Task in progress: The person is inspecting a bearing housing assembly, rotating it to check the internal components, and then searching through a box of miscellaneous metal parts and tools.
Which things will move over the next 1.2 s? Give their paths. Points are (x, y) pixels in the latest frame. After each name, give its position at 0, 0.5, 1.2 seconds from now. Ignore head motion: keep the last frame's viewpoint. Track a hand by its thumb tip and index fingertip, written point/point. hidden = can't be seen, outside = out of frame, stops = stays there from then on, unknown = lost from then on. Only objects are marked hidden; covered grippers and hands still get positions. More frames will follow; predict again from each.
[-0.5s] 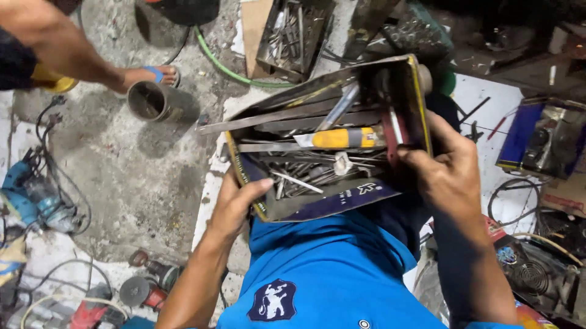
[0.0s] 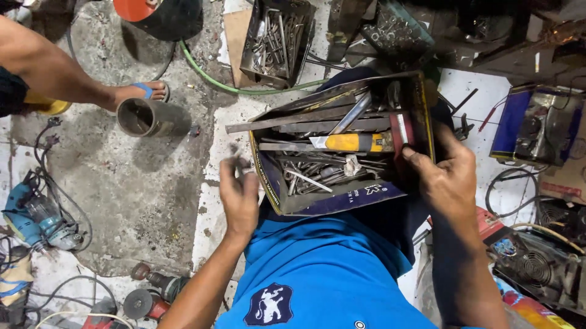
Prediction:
left hand: (251, 173)/(238, 155) (301, 190)/(291, 159) (283, 208)/(269, 175)
right hand: (407, 150)/(412, 125) (414, 165)/(416, 162) (334, 183)/(333, 171)

